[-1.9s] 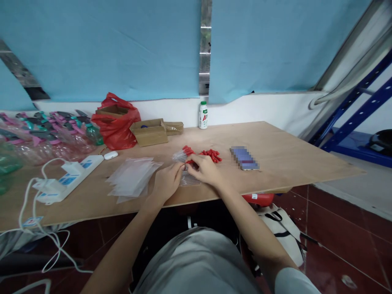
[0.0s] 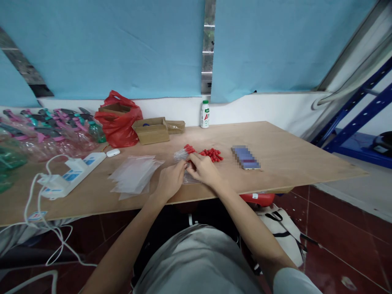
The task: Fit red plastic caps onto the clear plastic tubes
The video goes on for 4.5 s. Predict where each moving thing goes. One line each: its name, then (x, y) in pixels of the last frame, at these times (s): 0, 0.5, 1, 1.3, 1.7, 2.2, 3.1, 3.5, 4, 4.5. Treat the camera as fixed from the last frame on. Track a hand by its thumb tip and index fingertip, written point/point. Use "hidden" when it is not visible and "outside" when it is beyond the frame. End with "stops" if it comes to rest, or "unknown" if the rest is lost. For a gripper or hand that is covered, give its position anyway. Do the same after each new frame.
right hand: (190, 164)/(187, 165) (188, 164)/(184, 162) (189, 165)/(186, 164) (189, 165)/(187, 166) (189, 165)/(186, 166) (188, 164)/(184, 162) (190, 166)/(186, 166) (187, 161)/(184, 162) (187, 157)/(189, 164) (188, 156)/(189, 161)

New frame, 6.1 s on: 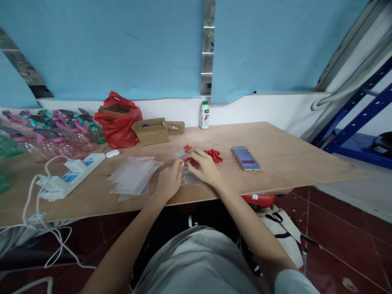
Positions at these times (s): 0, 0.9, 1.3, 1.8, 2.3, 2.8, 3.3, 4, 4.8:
right hand: (188, 163)/(184, 161) (190, 167)/(186, 163) (189, 164)/(186, 162) (189, 165)/(186, 166) (189, 164)/(183, 164) (192, 162)/(181, 162) (191, 159)/(184, 159) (210, 155)/(208, 154) (211, 154)/(208, 154)

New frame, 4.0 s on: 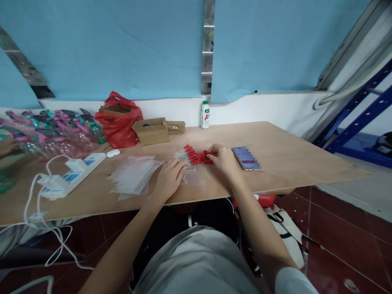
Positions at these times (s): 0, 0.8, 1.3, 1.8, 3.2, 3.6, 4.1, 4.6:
handful of red plastic caps: (209, 156) (211, 155) (207, 158) (204, 159) (199, 161) (193, 163) stops
right hand: (210, 155)/(209, 154) (212, 154)/(209, 153) (206, 160)/(202, 159) (205, 161)/(200, 161) (195, 165)/(193, 164) (192, 167)/(190, 165) (193, 169)/(191, 167) (194, 171)/(191, 170)

